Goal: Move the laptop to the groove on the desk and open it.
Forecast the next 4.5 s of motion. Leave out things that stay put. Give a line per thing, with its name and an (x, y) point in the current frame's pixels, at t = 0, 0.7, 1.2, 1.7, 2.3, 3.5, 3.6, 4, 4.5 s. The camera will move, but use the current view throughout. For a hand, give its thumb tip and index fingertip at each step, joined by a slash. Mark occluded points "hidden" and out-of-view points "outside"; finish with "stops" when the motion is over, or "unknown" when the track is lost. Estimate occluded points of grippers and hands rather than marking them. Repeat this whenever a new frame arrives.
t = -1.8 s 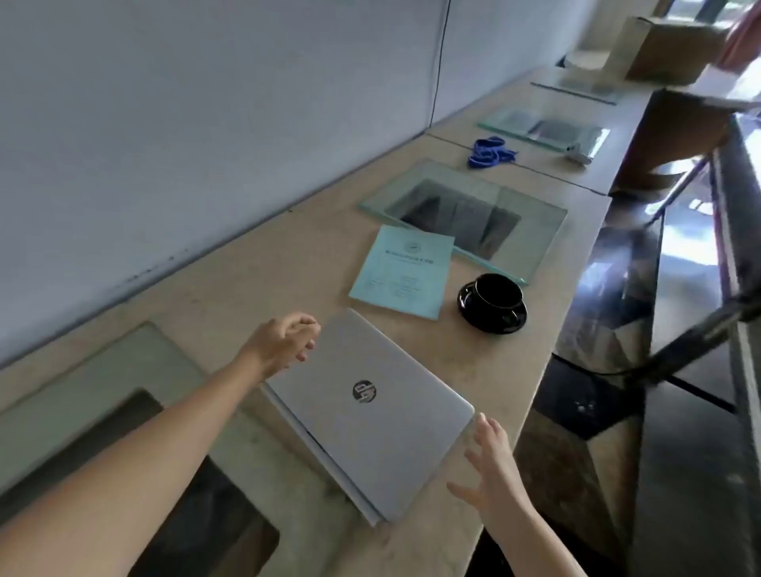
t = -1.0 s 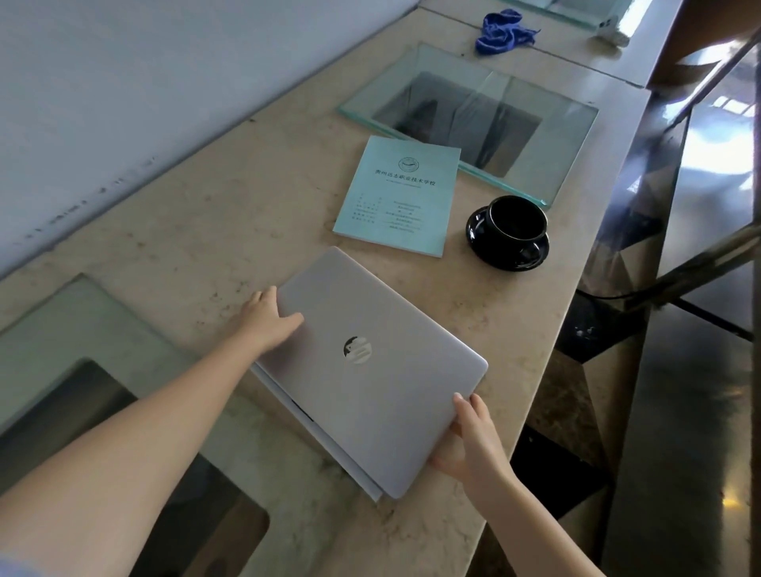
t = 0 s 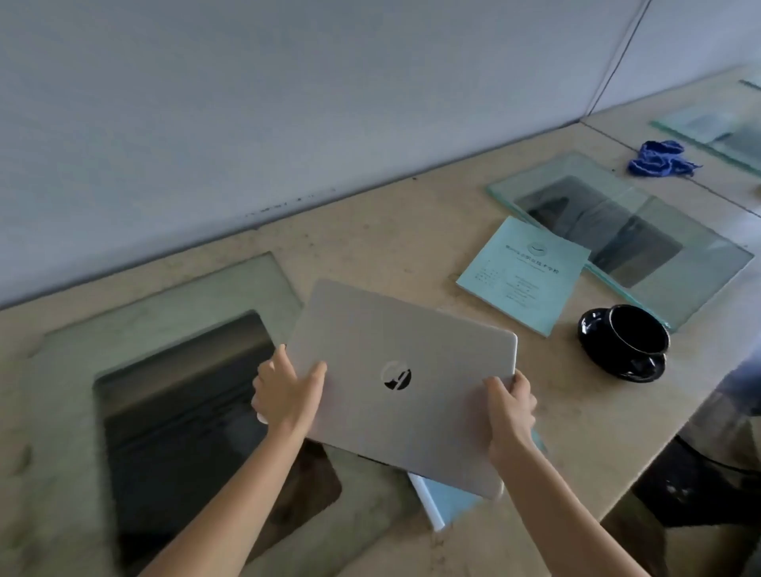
silver HP laptop: (397, 385) (209, 470) (212, 473) (208, 470) (192, 481) (172, 502) (170, 505) (162, 510) (136, 491)
left hand: (316, 362)/(286, 349) (104, 539)/(56, 565) (115, 526)/(67, 549) (119, 526)/(78, 547) (122, 545)/(77, 547) outside outside outside/(84, 564) outside/(66, 541)
right hand: (492, 381)/(507, 366) (293, 378)/(306, 360) (296, 394)/(313, 374) (291, 387)/(305, 370) (202, 532)/(192, 436) (216, 551)/(177, 529) (210, 550)/(174, 530) (174, 524)/(140, 507) (90, 372)/(86, 352)

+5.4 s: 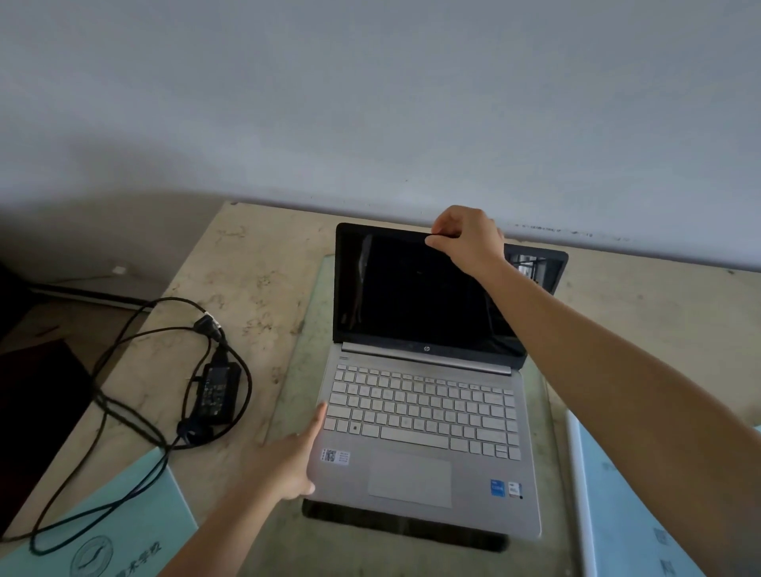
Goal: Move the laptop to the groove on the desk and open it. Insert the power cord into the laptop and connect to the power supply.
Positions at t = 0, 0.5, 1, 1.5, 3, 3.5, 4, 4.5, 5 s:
black power adapter with cord: (218, 391) (218, 391) (218, 391) (218, 391) (177, 409) (178, 426) (226, 421) (257, 402) (269, 395)
left hand: (312, 482)/(322, 396) (311, 484)/(323, 395) (313, 474)/(314, 414) (179, 525)/(176, 479) (191, 429)/(210, 438) (422, 529)/(427, 564) (561, 576)/outside (515, 555)/(503, 474) (505, 533)/(485, 466)
right hand: (426, 238)/(433, 232) (426, 236)/(432, 231) (402, 284)/(398, 252) (246, 466)/(232, 440) (148, 565)/(150, 562) (440, 489)/(424, 473) (559, 536)/(549, 525) (565, 427)/(556, 423) (536, 383)/(531, 383)

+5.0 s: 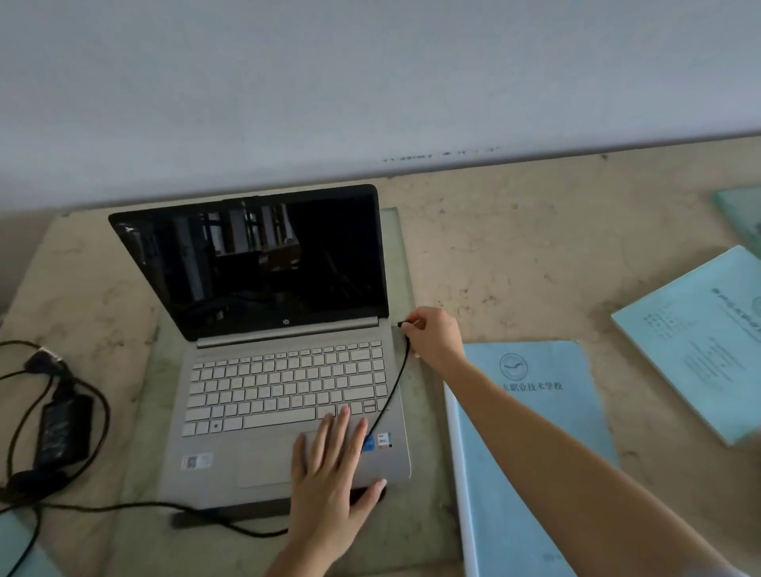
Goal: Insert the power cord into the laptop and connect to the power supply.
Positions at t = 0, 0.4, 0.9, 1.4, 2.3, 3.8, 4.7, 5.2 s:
black power adapter with cord: (64, 431) (67, 430) (65, 430) (57, 433) outside outside outside outside
left hand: (381, 482)/(361, 424) (380, 477)/(361, 423) (381, 481)/(364, 423) (383, 482)/(364, 425) (135, 554)/(99, 505) outside unknown
right hand: (407, 325)/(403, 327) (409, 332)/(405, 331) (404, 332)/(402, 327) (406, 333)/(397, 332) (217, 418)/(193, 403) outside outside outside/(16, 395)

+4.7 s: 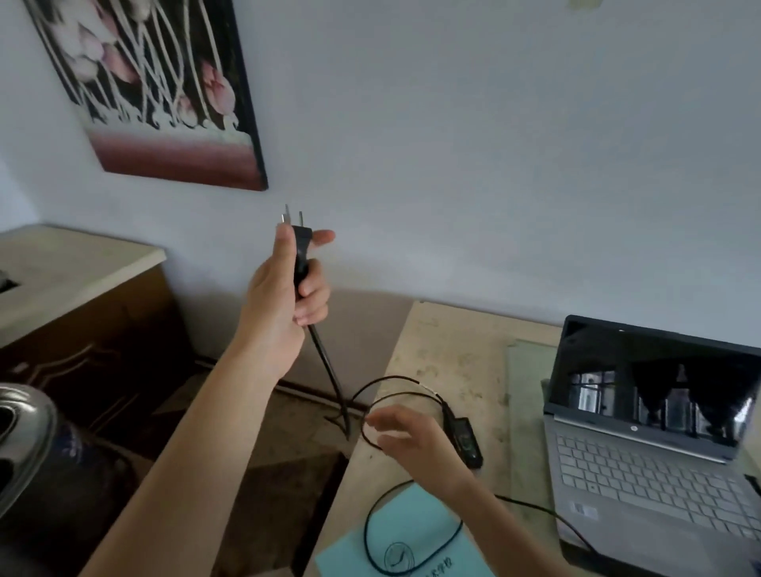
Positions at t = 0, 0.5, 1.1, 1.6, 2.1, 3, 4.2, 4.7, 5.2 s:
black power adapter with cord: (464, 441) (406, 402) hidden hidden hidden (278, 376) (279, 383) (278, 381) (424, 376)
left hand: (283, 224)/(337, 240) (217, 234)/(233, 258) unknown
right hand: (377, 436)/(363, 421) (420, 415)/(438, 401) unknown

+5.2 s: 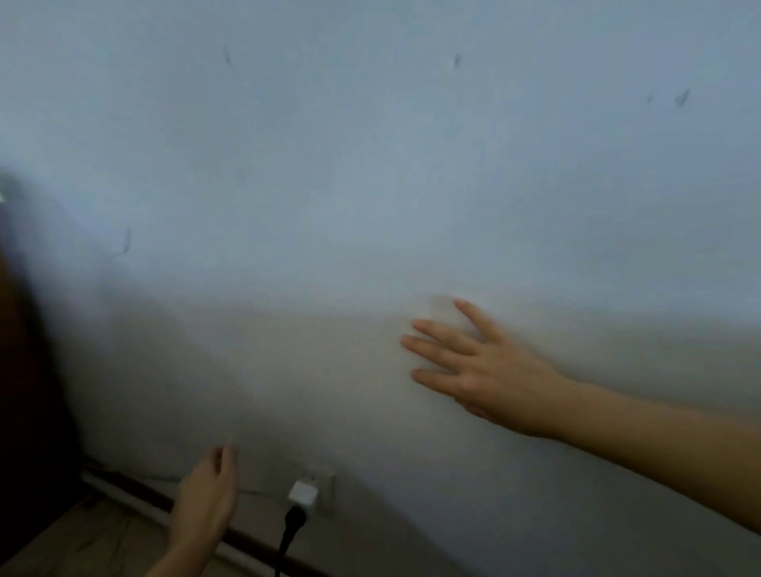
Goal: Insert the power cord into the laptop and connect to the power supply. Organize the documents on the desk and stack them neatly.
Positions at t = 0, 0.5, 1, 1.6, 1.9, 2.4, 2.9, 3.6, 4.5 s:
left hand: (229, 446)/(234, 463) (312, 238)/(322, 219) unknown
right hand: (467, 387)/(432, 373) (607, 237)/(526, 205) outside unknown

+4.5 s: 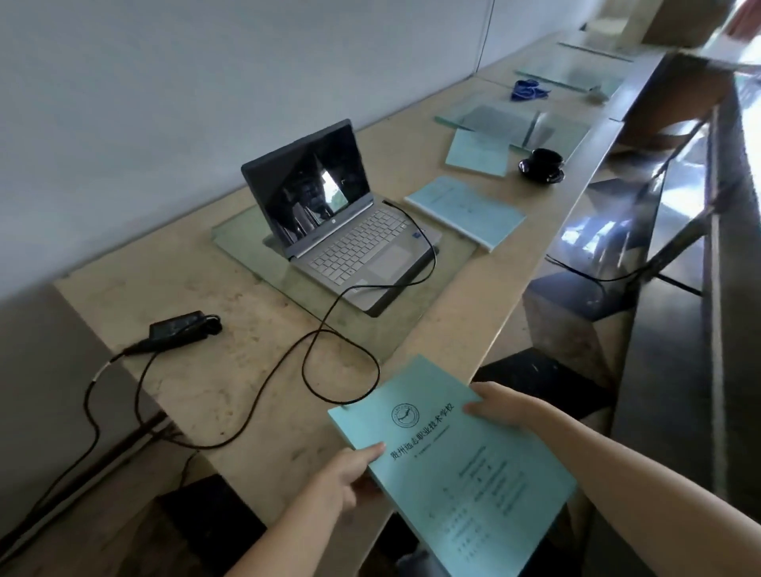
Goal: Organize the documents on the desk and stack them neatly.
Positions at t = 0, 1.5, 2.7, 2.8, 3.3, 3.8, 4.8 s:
teal booklet: (454, 470) (508, 270) (461, 231) (460, 233) (460, 237) (460, 240) (450, 248)
left hand: (389, 448)/(387, 453) (473, 250)/(468, 244) (436, 213)/(425, 217) (436, 215)/(424, 219) (435, 215)/(426, 217) (436, 213)/(432, 214) (430, 165)/(420, 164)
right hand: (461, 404)/(459, 402) (536, 227)/(533, 227) (475, 185)/(473, 189) (473, 186)/(471, 190) (472, 192)/(471, 192) (473, 193)/(472, 186) (498, 157)/(496, 157)

